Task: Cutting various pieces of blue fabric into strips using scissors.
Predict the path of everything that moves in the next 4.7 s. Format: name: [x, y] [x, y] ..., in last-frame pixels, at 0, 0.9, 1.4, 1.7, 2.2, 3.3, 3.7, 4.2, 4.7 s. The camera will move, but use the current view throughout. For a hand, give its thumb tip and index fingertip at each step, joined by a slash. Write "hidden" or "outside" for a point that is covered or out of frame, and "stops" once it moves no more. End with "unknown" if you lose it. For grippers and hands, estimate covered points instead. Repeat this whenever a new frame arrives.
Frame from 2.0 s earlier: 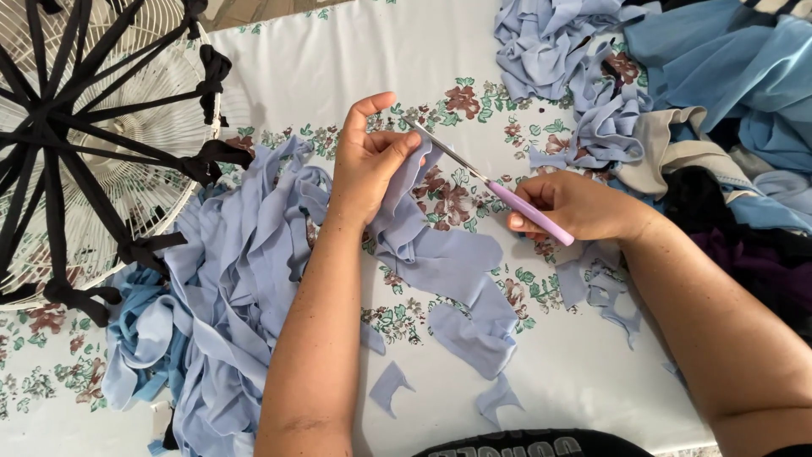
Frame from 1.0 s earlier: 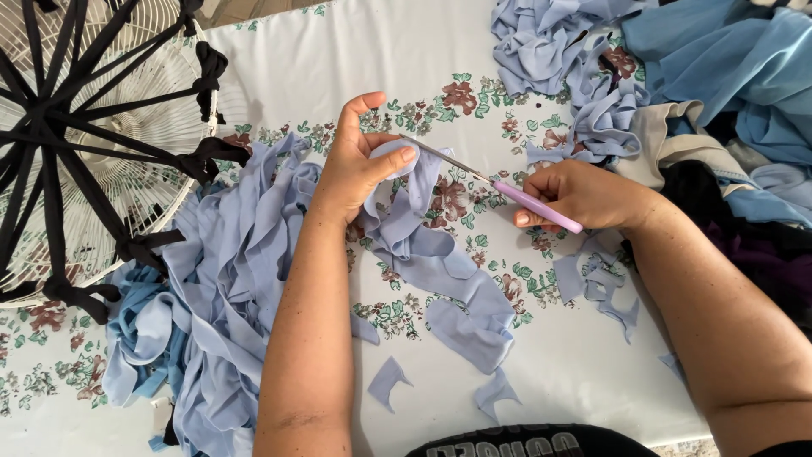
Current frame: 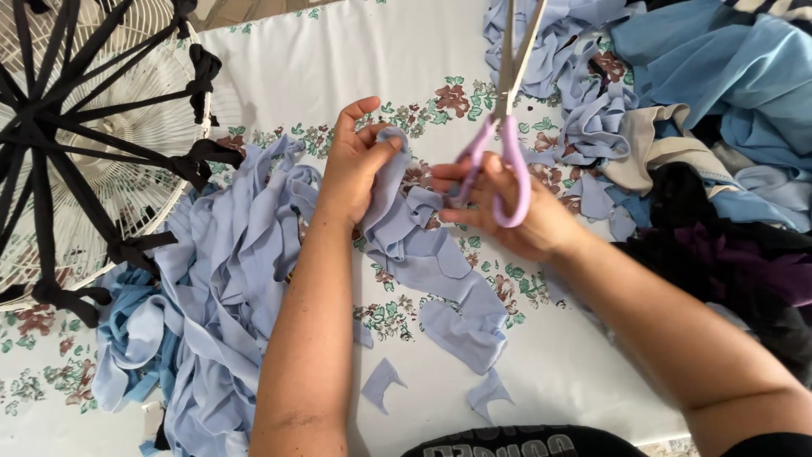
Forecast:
purple-handled scissors: [502, 112] [527, 106] [531, 104] [546, 101] [545, 100] [447, 147] [448, 151] [461, 154] [493, 94]
long light blue fabric strip: [425, 251] [445, 256] [441, 260] stops
left hand: [399, 146]/[379, 104] [451, 159]/[432, 130] [467, 172]/[441, 131] [455, 166]/[433, 129] [463, 174]/[445, 137] [404, 135]/[382, 126] [408, 135]/[380, 132] [409, 137]/[377, 131] [402, 131]/[390, 101]
right hand: [484, 163]/[451, 163] [468, 179]/[482, 157] [477, 168]/[483, 159] [478, 163]/[488, 141] [480, 165]/[497, 145] [451, 206]/[479, 153] [452, 197]/[483, 161] [467, 191]/[494, 170] [510, 145]/[538, 101]

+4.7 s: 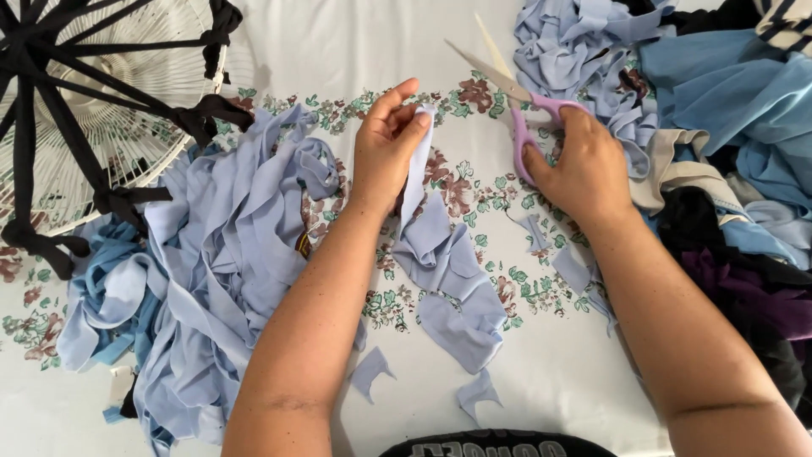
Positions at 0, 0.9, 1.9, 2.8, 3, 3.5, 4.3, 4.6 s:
long light blue fabric strip: [441, 254] [493, 214] [469, 233] [498, 234] [491, 237] [492, 237] [445, 231] [462, 235]
left hand: [426, 121]/[417, 88] [379, 81]/[384, 86] [390, 88]/[392, 92] [500, 147]/[495, 141] [477, 135]/[473, 130] [484, 136]/[482, 132] [368, 83]/[374, 85] [432, 113]/[437, 117]
right hand: [530, 150]/[565, 110] [534, 166]/[531, 167] [510, 198]/[513, 176] [519, 178]/[520, 138] [538, 152]/[529, 125] [492, 197]/[497, 184] [489, 222]/[496, 206] [461, 226]/[475, 178]

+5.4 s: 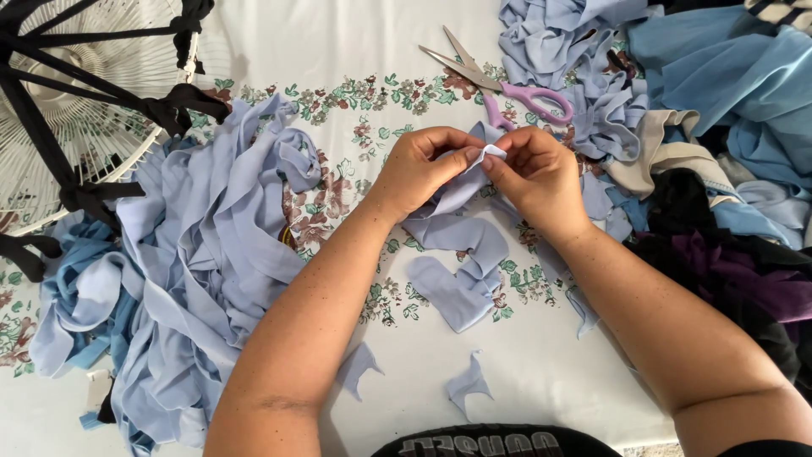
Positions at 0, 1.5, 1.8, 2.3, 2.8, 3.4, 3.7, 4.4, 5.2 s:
long light blue fabric strip: [459, 218] [458, 217] [459, 217] [460, 218] [462, 218] [464, 220] [465, 219] [466, 171] [496, 205]
left hand: [476, 154]/[481, 152] [480, 149]/[486, 145] [479, 149]/[481, 138] [476, 147]/[462, 132] [482, 153]/[470, 140] [476, 144]/[458, 127] [480, 143]/[463, 131] [381, 98]/[377, 82] [420, 125]/[415, 79]
right hand: [488, 160]/[498, 152] [496, 157]/[500, 150] [499, 149]/[498, 155] [490, 153]/[491, 152] [496, 153]/[502, 148] [509, 154]/[513, 153] [518, 135]/[523, 136] [600, 98]/[594, 105] [542, 108]/[547, 109]

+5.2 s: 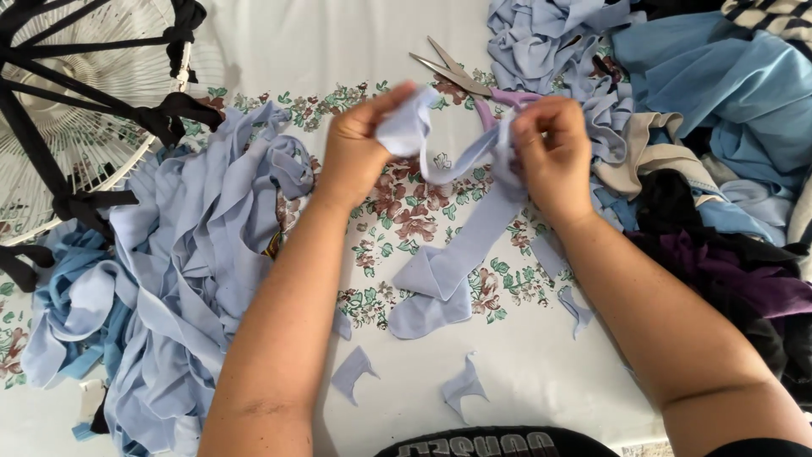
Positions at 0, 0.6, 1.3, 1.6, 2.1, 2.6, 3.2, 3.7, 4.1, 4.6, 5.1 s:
long light blue fabric strip: [488, 209] [488, 211] [487, 214] [481, 218] [480, 221] [485, 216] [488, 210] [490, 210] [478, 227] stops
left hand: [412, 132]/[406, 87] [326, 86]/[326, 64] [458, 152]/[458, 158] [471, 156]/[472, 130] [466, 157]/[468, 148] [453, 155]/[459, 141] [396, 110]/[394, 84] [318, 77]/[351, 78] [477, 165]/[484, 153] [493, 160]/[486, 167] [476, 154]/[469, 155]
right hand: [531, 114]/[536, 115] [511, 125]/[517, 123] [517, 129]/[514, 127] [495, 147]/[494, 139] [481, 158]/[490, 150] [495, 150]/[495, 153] [520, 129]/[516, 130] [552, 122]/[544, 117] [493, 139]/[493, 139] [494, 144]/[492, 148] [501, 136]/[492, 149]

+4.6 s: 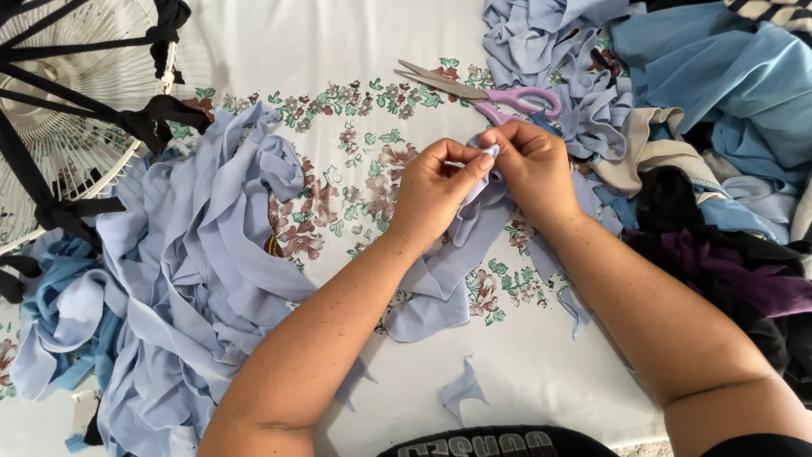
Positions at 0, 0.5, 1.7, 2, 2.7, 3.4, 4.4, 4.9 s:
long light blue fabric strip: [472, 231] [468, 229] [466, 230] [458, 234] [464, 235] [468, 225] [456, 222] [454, 218]
left hand: [487, 159]/[480, 166] [470, 153]/[463, 154] [474, 154]/[469, 152] [466, 155]/[458, 151] [459, 166]/[456, 160] [469, 161]/[458, 161] [457, 139]/[457, 137] [448, 137]/[448, 135]
right hand: [488, 142]/[486, 146] [495, 135]/[486, 147] [482, 150]/[481, 147] [473, 163]/[473, 157] [484, 172]/[480, 162] [503, 136]/[502, 131] [478, 155]/[480, 145] [500, 127]/[496, 97]

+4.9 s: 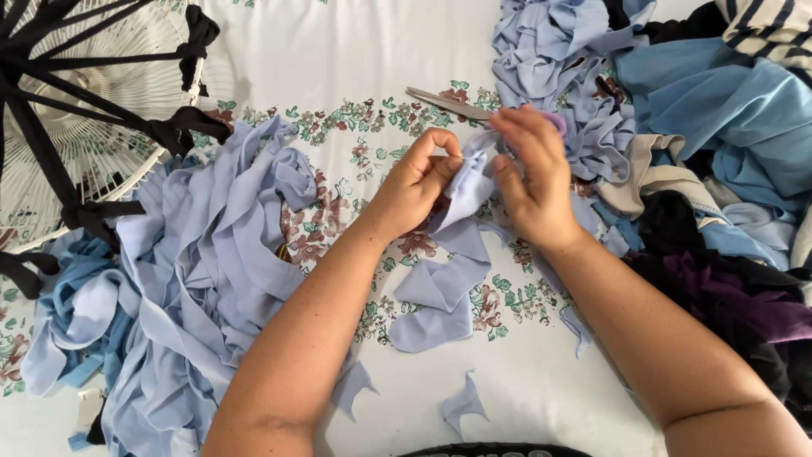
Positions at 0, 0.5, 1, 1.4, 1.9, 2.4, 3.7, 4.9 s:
long light blue fabric strip: [459, 235] [465, 232] [448, 208] [425, 221] [406, 222] [426, 257] [406, 240] [388, 226]
left hand: [456, 156]/[456, 155] [462, 157]/[464, 158] [444, 160]/[447, 137] [425, 142]/[428, 131] [368, 103]/[374, 93] [491, 191]/[488, 162] [398, 99]/[403, 102] [277, 96]/[285, 69]
right hand: [507, 149]/[504, 120] [520, 137]/[523, 139] [593, 116]/[598, 117] [505, 142]/[494, 128] [460, 210]/[469, 217] [504, 169]/[490, 180] [475, 222]/[518, 239] [434, 262]/[440, 248]

